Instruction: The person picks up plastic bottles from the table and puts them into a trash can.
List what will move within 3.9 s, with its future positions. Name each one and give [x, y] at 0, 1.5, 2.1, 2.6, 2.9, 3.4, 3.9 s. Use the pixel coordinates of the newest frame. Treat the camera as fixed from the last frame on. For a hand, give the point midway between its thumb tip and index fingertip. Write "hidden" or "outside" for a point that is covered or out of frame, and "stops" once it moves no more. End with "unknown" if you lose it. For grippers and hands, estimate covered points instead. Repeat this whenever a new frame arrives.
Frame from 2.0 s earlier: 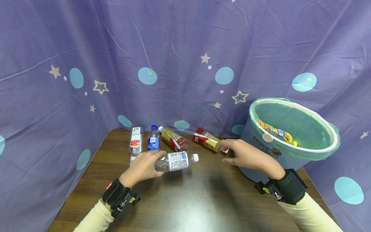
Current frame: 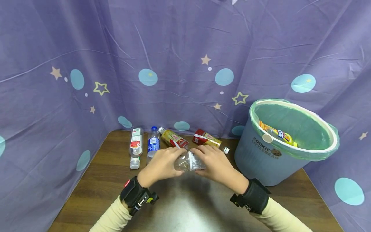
clear bottle with white and blue label: [197, 161] [202, 166] [206, 159] [220, 142] [230, 128] [252, 103] [278, 93]
left hand: [189, 163] [190, 168] [184, 164] [180, 168] [179, 170] [176, 171] [175, 172]
right hand: [197, 163] [201, 167] [211, 160] [227, 142] [238, 128] [260, 106] [286, 97]

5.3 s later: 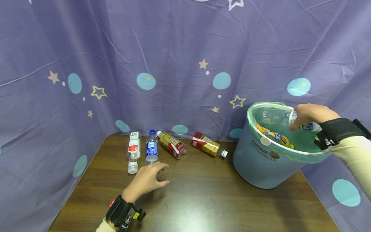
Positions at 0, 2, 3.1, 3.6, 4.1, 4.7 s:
left hand: [172, 177] [170, 177] [170, 176] [169, 174] [166, 169] [156, 158]

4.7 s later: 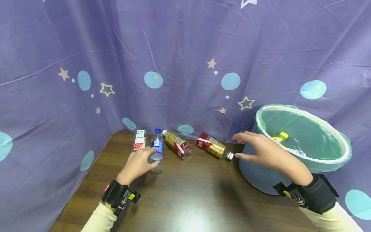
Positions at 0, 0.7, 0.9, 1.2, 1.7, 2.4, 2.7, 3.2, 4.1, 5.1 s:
clear bottle with red and white label: [139, 147] [139, 147] [139, 147] [140, 148] [138, 147] [138, 146] [137, 147] [133, 147] [153, 136] [186, 150]
left hand: [161, 158] [147, 142] [145, 142] [144, 142] [143, 144] [143, 147] [142, 148] [137, 148] [160, 136] [192, 151]
right hand: [238, 148] [233, 159] [232, 161] [230, 163] [229, 165] [228, 169] [226, 170] [226, 171] [227, 165] [205, 149]

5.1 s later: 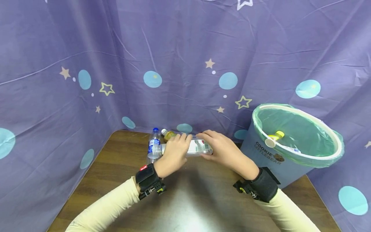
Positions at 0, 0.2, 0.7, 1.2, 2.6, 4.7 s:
clear bottle with red and white label: [184, 148] [186, 149] [189, 153] [192, 154] [240, 115] [289, 129]
left hand: [190, 149] [193, 151] [197, 154] [199, 155] [172, 152] [158, 155]
right hand: [202, 147] [201, 149] [203, 154] [207, 157] [258, 117] [302, 134]

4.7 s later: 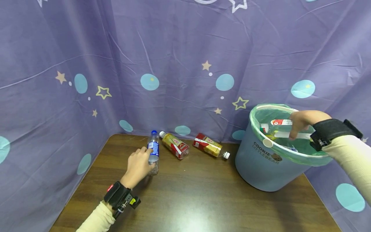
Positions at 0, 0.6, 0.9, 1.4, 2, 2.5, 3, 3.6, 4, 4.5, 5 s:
clear bottle with red and white label: [286, 128] [283, 134] [282, 135] [281, 135] [276, 130] [263, 131] stops
left hand: [156, 158] [157, 158] [157, 159] [157, 159] [157, 155] [158, 151] [157, 150] [156, 147] [155, 148] [156, 151] [152, 152]
right hand: [298, 133] [291, 141] [289, 141] [287, 135] [289, 127] [291, 115] [273, 109] [242, 131] [233, 151] [232, 161] [229, 166]

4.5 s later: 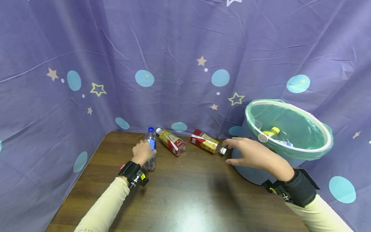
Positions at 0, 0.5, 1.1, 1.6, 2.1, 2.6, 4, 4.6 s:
Pepsi bottle with blue label and cap: [150, 149] [146, 147] [141, 145] [137, 145] [138, 142] [155, 136] [190, 159] [192, 162]
left hand: [153, 148] [149, 150] [142, 150] [139, 150] [139, 145] [156, 138] [192, 161] [193, 164]
right hand: [227, 157] [224, 162] [224, 168] [224, 170] [225, 170] [223, 162] [199, 161] [201, 165]

